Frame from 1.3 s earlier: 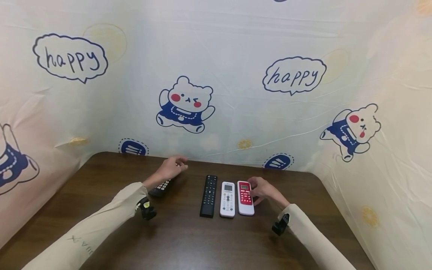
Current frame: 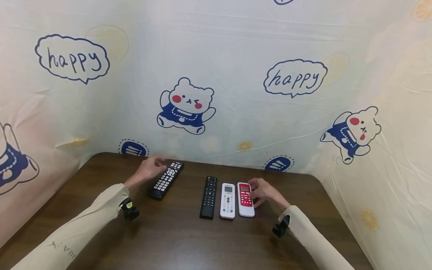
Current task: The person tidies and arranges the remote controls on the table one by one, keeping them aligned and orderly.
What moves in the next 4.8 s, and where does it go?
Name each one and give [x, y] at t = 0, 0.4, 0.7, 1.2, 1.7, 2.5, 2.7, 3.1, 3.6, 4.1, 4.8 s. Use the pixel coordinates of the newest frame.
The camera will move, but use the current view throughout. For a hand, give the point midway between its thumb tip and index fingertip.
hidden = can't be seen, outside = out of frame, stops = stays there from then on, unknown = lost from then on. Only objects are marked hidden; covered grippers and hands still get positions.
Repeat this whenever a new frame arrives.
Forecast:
large black remote with white buttons: [166, 179] [166, 179] [166, 179] [166, 179] [167, 179] [168, 182] [170, 180] [173, 178] [176, 179] [179, 184] [184, 188]
left hand: [158, 164] [156, 166] [158, 168] [162, 171] [161, 174] [159, 175] [162, 172] [165, 168] [168, 169] [172, 173] [176, 177]

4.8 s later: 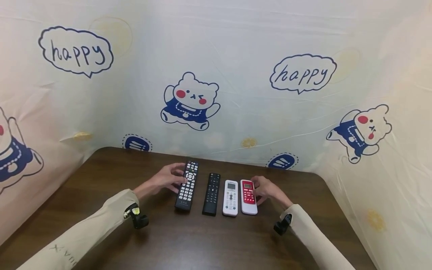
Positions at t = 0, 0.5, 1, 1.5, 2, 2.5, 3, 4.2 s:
large black remote with white buttons: [187, 185] [191, 189] stops
left hand: [179, 173] [182, 177] [185, 178] [185, 179] [185, 180] [185, 181] [185, 181] [178, 170]

